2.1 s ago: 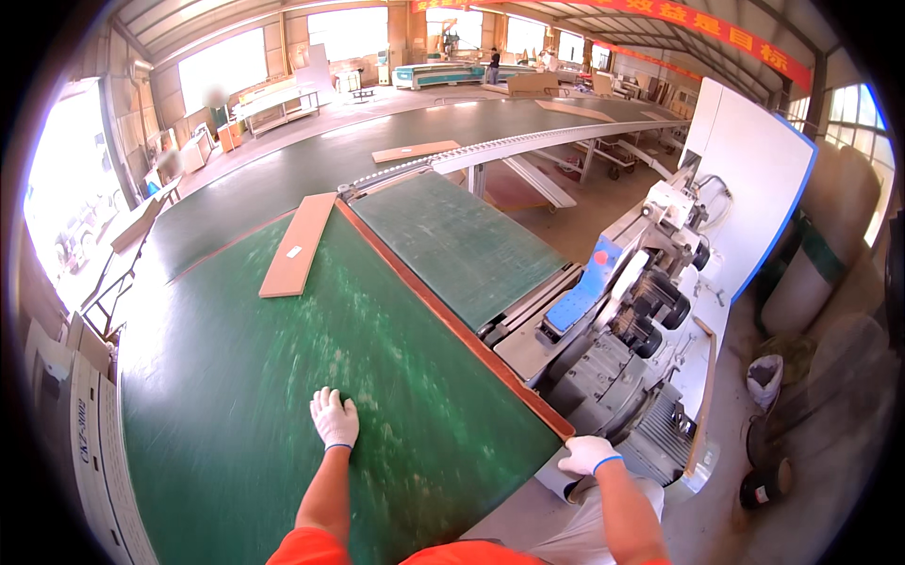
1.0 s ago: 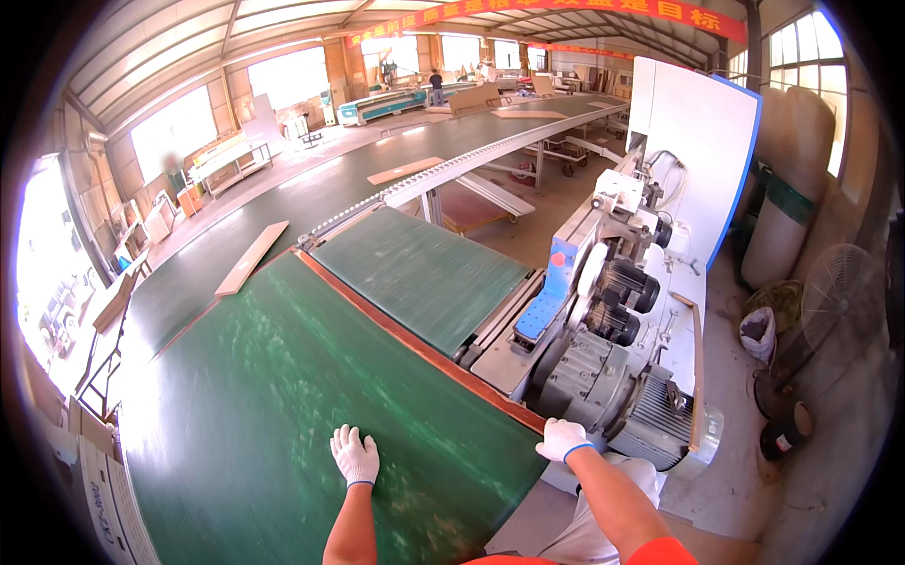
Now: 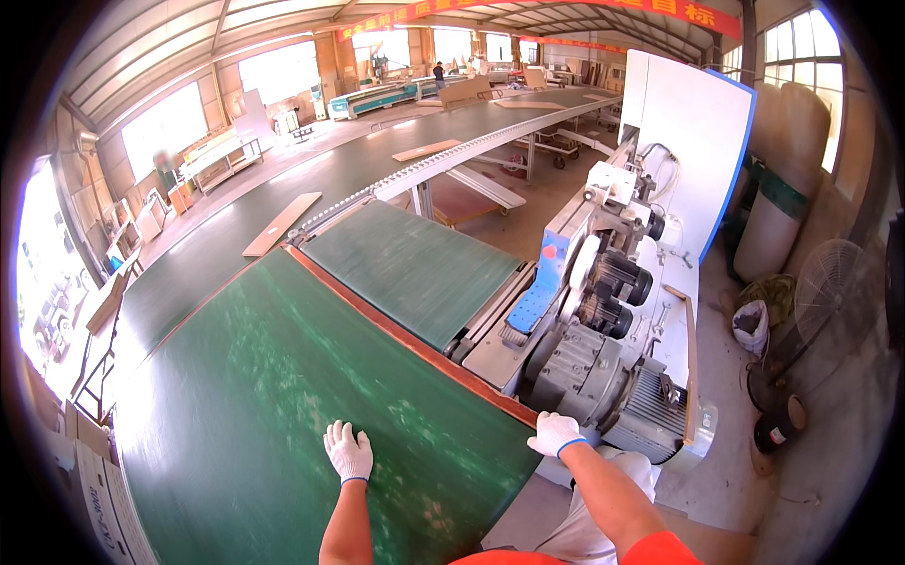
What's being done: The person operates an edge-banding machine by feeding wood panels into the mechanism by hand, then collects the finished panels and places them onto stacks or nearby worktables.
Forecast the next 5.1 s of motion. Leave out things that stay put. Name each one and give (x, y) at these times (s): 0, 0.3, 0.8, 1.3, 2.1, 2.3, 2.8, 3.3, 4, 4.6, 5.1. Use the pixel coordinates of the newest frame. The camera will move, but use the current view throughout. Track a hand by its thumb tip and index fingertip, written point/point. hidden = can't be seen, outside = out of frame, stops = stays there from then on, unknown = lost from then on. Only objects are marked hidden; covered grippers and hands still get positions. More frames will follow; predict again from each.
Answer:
small rectangular wood panel: hidden hidden hidden hidden (534, 299) (534, 299) (534, 299) (534, 299) (508, 372) (444, 428) (375, 406)

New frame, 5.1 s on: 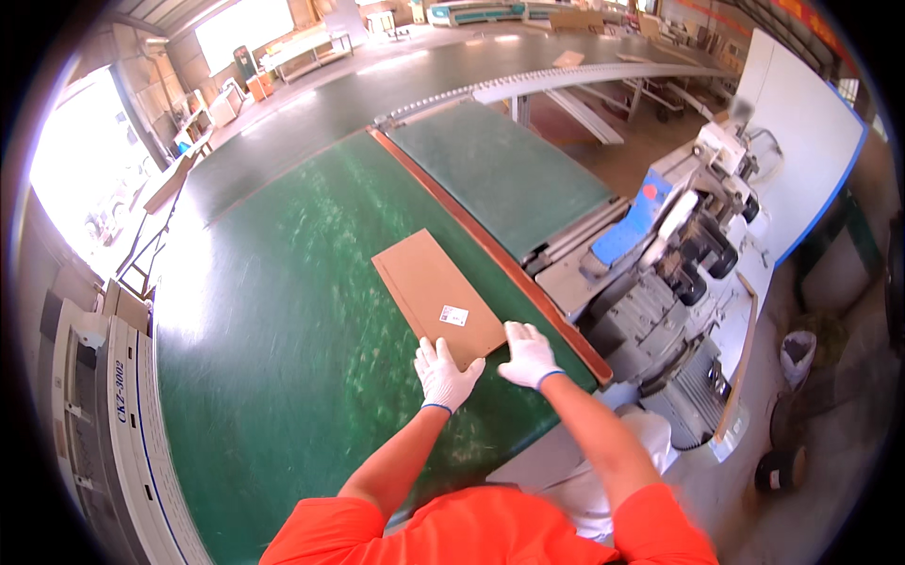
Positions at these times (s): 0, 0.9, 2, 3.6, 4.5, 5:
small rectangular wood panel: (438, 299) (400, 91) stops
left hand: (479, 363)/(440, 340) (453, 411)/(445, 392) (420, 344)/(411, 330) (414, 344)/(404, 330) stops
right hand: (501, 361)/(511, 325) (567, 369)/(575, 352) (571, 371)/(594, 356) stops

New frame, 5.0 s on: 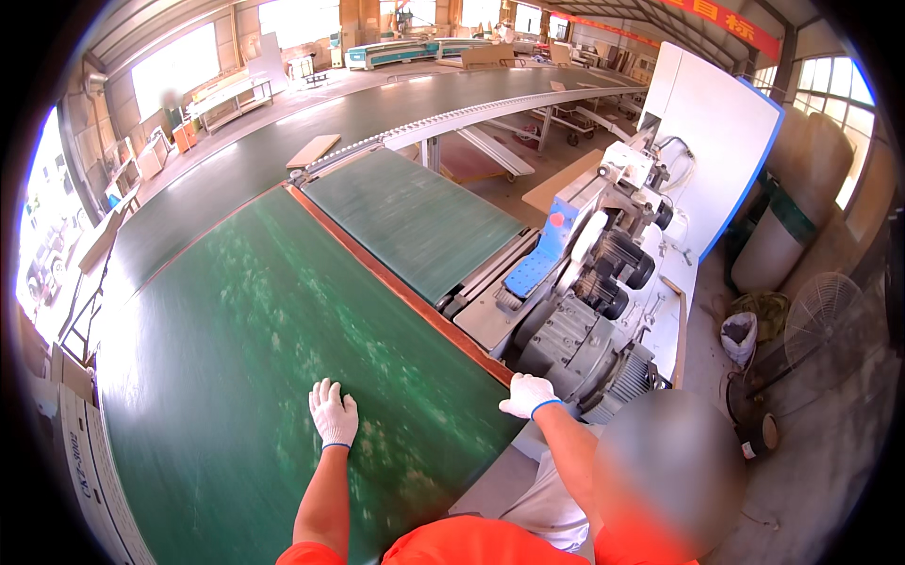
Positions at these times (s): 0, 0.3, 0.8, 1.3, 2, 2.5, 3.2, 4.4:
L-shaped wood panel: (561, 184) (561, 184) (561, 184) (561, 184) (561, 184) (561, 184) (431, 320) (396, 362)
right hand: (505, 404)/(521, 383) (504, 404)/(521, 383) (505, 404)/(521, 384) (505, 404)/(519, 384) (504, 403)/(518, 385) (504, 404)/(518, 385) (525, 417)/(540, 400) (532, 422)/(544, 407)

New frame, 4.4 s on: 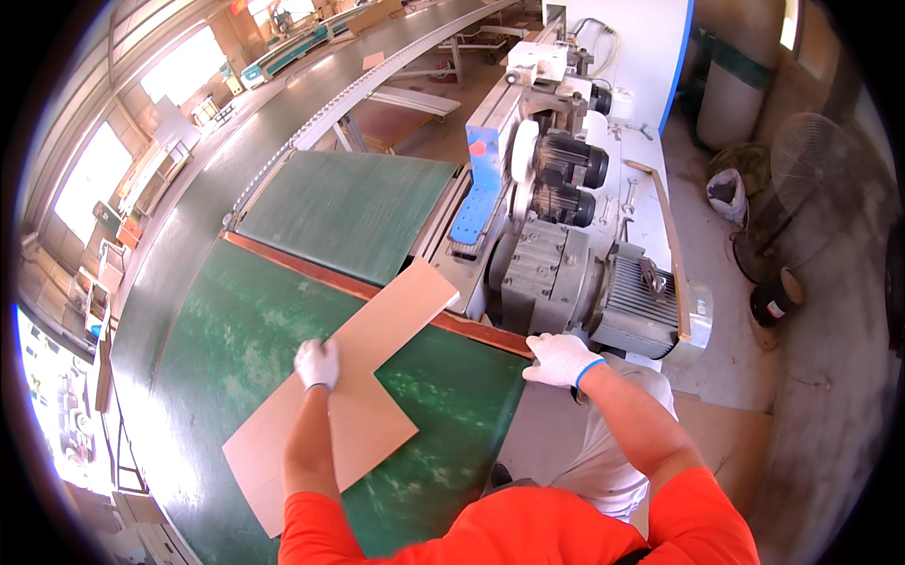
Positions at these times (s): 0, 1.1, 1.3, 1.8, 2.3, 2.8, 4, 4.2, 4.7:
L-shaped wood panel: (332, 400) (230, 454) (208, 201) stops
left hand: (334, 341)/(322, 346) (312, 471)/(309, 477) (305, 462)/(292, 463) (330, 429)/(315, 427) (342, 422)/(328, 418) (343, 417)/(328, 412) unknown
right hand: (530, 372)/(539, 350) (509, 358)/(518, 335) (511, 361)/(520, 338) (510, 364)/(518, 337) stops

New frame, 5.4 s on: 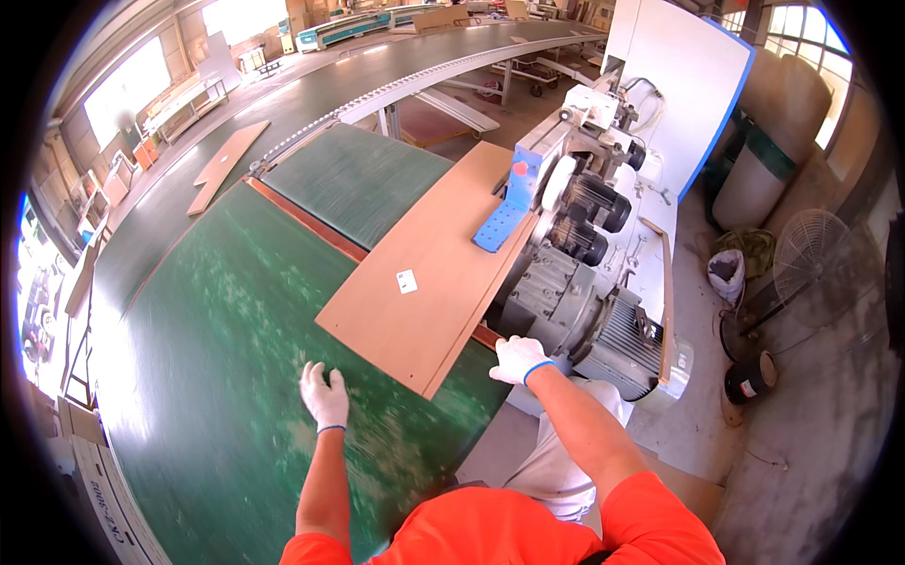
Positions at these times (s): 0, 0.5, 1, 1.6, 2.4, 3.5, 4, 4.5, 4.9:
L-shaped wood panel: (428, 268) (390, 284) (349, 288) (276, 437) (225, 438) (126, 390) (100, 274) stops
left hand: (336, 374)/(324, 366) (419, 373)/(409, 358) (333, 367)/(326, 360) (292, 535)/(291, 546) (363, 482)/(315, 477) (301, 407)/(267, 407) (317, 397)/(292, 389) (321, 399)/(298, 389) (322, 400)/(301, 390)
right hand: (496, 371)/(507, 353) (496, 371)/(510, 351) (496, 366)/(509, 348) (397, 349)/(399, 315) (413, 372)/(420, 347) (530, 345)/(539, 327) (519, 350)/(527, 332) (517, 354)/(526, 336) (513, 355)/(525, 337)

